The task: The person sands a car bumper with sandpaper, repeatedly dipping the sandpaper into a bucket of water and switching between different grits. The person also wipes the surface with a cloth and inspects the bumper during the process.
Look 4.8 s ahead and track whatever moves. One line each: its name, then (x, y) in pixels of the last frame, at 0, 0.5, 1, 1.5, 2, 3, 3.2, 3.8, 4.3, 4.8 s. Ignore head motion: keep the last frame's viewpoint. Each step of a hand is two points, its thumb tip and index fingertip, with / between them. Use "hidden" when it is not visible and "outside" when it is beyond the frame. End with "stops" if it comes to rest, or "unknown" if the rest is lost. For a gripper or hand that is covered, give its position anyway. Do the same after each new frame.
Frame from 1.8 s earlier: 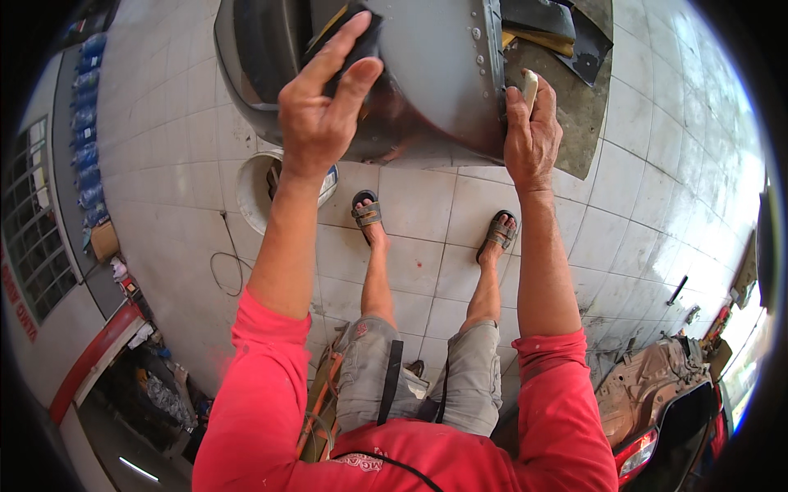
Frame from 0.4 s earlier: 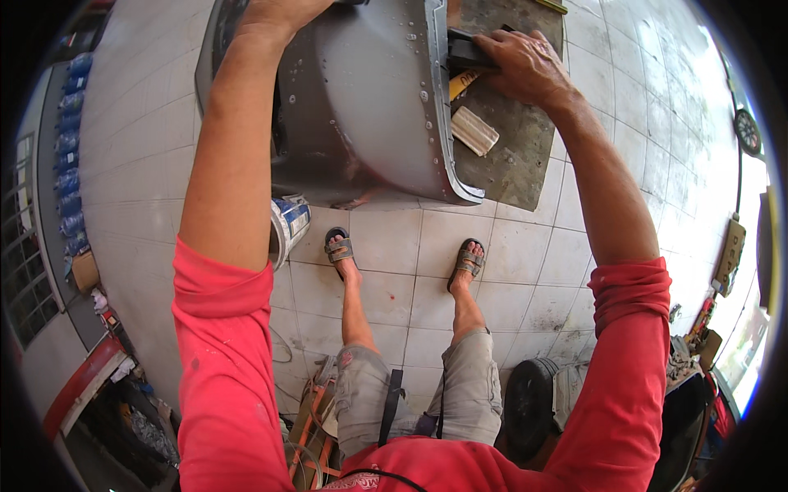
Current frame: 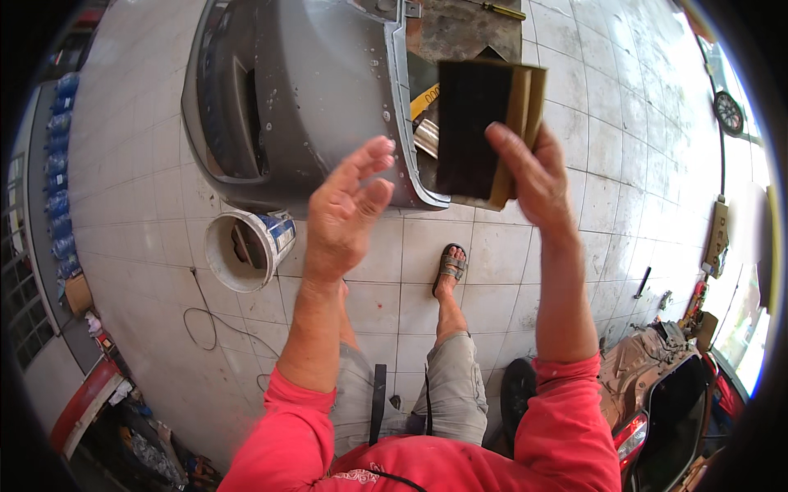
black sandpaper sheet with yellow-brown backing: (488, 130) (283, 263) (232, 262) (234, 240) (239, 190) (284, 30) (326, 137) (276, 26) (306, 119) (296, 52)
left hand: (386, 183)/(381, 142) (284, 263)/(286, 242) (234, 253)/(239, 253) (271, 227)/(267, 224) (277, 205)/(245, 159) (301, 49)/(284, 18) (332, 168)/(330, 123) (290, 45)/(277, 16) (303, 158)/(316, 115) (288, 82)/(301, 39)
right hand: (491, 127)/(486, 109) (316, 245)/(313, 237) (291, 289)/(298, 286) (410, 310)/(423, 301) (360, 188)/(412, 132) (370, 161)/(396, 156) (386, 162)/(409, 161) (376, 160)/(399, 156) (385, 160)/(406, 156) (375, 162)/(397, 160)

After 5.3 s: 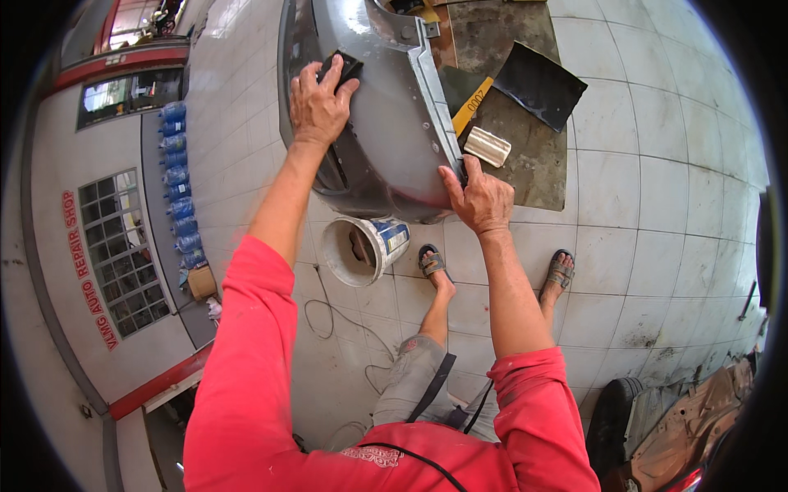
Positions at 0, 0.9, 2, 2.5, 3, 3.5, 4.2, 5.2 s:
black sandpaper sheet with yellow-brown backing: (341, 69) (397, 156) (428, 211) (440, 257) (433, 276) (441, 275) (417, 255) (386, 157)
black rubber sanding block: hidden hidden hidden (385, 251) (423, 235) hidden hidden hidden
left hand: (354, 84)/(339, 58) (407, 184)/(404, 149) (437, 238)/(412, 187) (374, 244)/(389, 209) (380, 262)/(438, 226) (404, 246)/(447, 227) (404, 265)/(413, 226) (393, 178)/(393, 151)
right hand: (441, 173)/(464, 167) (458, 170)/(481, 163) (422, 231)/(445, 212) (458, 241)/(452, 236) (443, 251)/(447, 245) (443, 247)/(475, 223) (411, 250)/(432, 223) (463, 217)/(484, 171)

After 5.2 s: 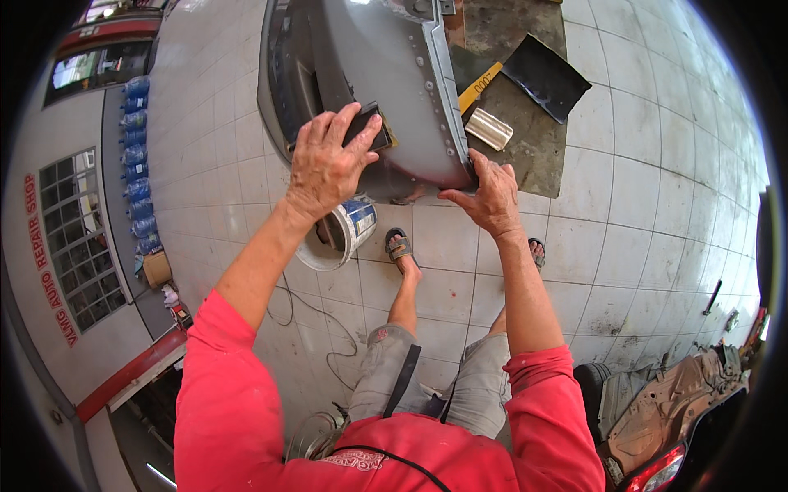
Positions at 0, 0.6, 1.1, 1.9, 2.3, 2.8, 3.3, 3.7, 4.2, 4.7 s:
black sandpaper sheet with yellow-brown backing: (369, 129) (318, 47) (350, 36) (422, 203) (395, 186) (339, 88) (331, 71) (354, 110) (337, 51) (333, 98)
left hand: (374, 152)/(379, 123) (339, 55)/(316, 35) (373, 47)/(347, 18) (422, 207)/(409, 169) (401, 200)/(401, 159) (337, 103)/(344, 73) (339, 100)/(341, 69) (348, 121)/(355, 91) (347, 76)/(341, 49) (356, 127)/(352, 96)
right hand: (443, 197)/(467, 151) (437, 193)/(454, 159) (452, 173)/(466, 146) (429, 210)/(419, 219) (405, 247)/(394, 224) (429, 181)/(465, 143) (441, 154)/(468, 173) stops

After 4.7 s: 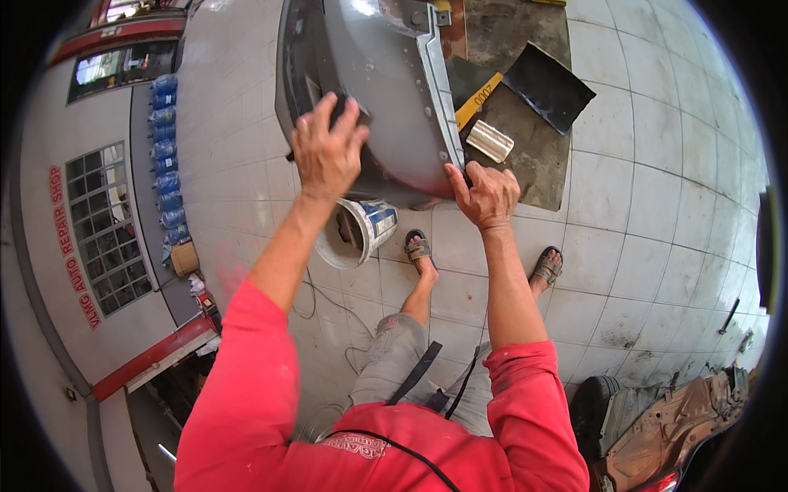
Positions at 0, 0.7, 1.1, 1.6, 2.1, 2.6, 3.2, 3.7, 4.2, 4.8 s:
black sandpaper sheet with yellow-brown backing: (346, 113) (378, 163) (386, 164) (382, 139) (339, 104) (360, 128) (374, 124) (333, 77) (378, 137) (357, 99)
left hand: (368, 140)/(363, 111) (402, 183)/(395, 152) (403, 165)/(379, 142) (399, 139)/(381, 118) (367, 105)/(351, 87) (384, 145)/(369, 123) (376, 131)/(380, 101) (352, 98)/(352, 71) (375, 141)/(386, 118) (369, 129)/(372, 102)
right hand: (449, 165)/(474, 184) (457, 167)/(484, 189) (465, 163)/(491, 188) (467, 160)/(493, 186) (459, 160)/(486, 186) stops

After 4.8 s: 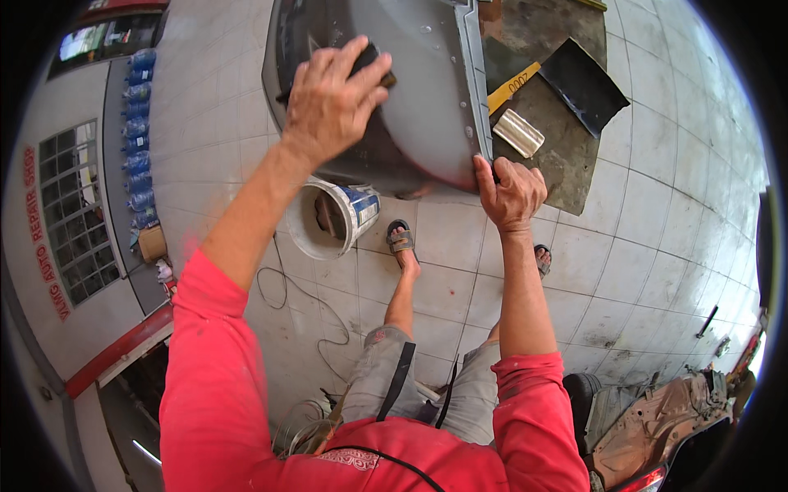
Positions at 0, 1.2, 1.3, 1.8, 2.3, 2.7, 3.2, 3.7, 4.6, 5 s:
black sandpaper sheet with yellow-brown backing: (372, 68) (501, 254) (514, 266) (576, 270) (537, 270) (522, 237) (527, 226) (539, 255) (570, 189) (577, 235)
black rubber sanding block: hidden (485, 220) (483, 238) (568, 120) (582, 139) stops
left hand: (382, 104)/(391, 72) (490, 246)/(498, 194) (477, 233)/(501, 200) (581, 220)/(584, 182) (524, 271)/(525, 261) (467, 193)/(468, 190) (460, 177)/(465, 177) (555, 235)/(558, 222) (611, 275)/(619, 201) (588, 214)/(577, 176)
right hand: (474, 156)/(499, 182) (534, 240)/(516, 231) (557, 255)/(542, 245) (604, 278)/(592, 269) (548, 265)/(536, 255) (590, 240)/(576, 235) (605, 226)/(586, 219) (526, 256)/(550, 203) (609, 234)/(597, 192) (610, 249)/(595, 221)

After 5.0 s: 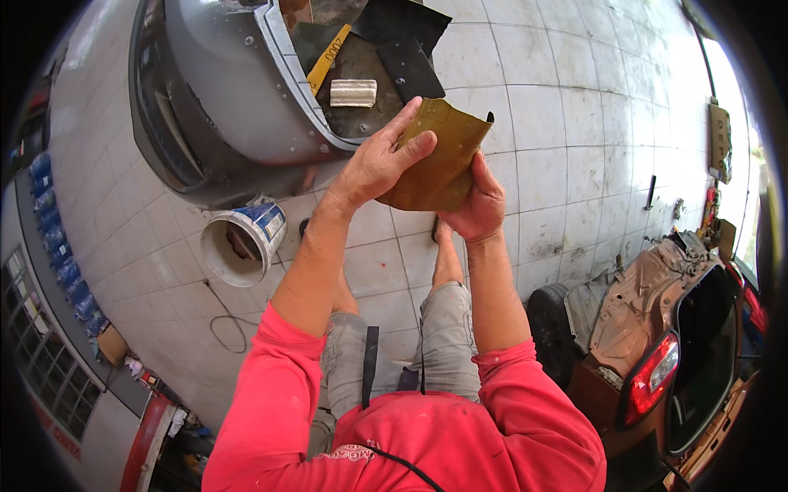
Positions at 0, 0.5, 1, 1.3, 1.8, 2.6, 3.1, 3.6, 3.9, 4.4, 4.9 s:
black sandpaper sheet with yellow-brown backing: (437, 155) (418, 114) (383, 119) (378, 126) (383, 136) (381, 145) (375, 142) (392, 147) (455, 174) (465, 180) (403, 199)
black rubber sanding block: (411, 71) (411, 71) (411, 71) (411, 71) (411, 71) (411, 71) (411, 71) (411, 71) (411, 71) (408, 76) (339, 211)
left hand: (429, 130)/(419, 105) (389, 82)/(382, 81) (331, 88)/(329, 91) (347, 99)/(339, 97) (364, 119)/(368, 113) (356, 131)/(357, 116) (352, 128)/(350, 114) (380, 153)/(366, 123) (428, 147)/(406, 122) (414, 95)/(385, 44) (334, 203)/(336, 165)
right hand: (480, 154)/(451, 135) (482, 123)/(456, 118) (450, 118)/(432, 117) (429, 123)/(417, 120) (419, 112)/(400, 114) (416, 126)/(398, 126) (411, 124)/(396, 125) (395, 167)/(388, 168) (447, 173)/(443, 170) (484, 175)/(476, 170) (407, 201)/(406, 186)

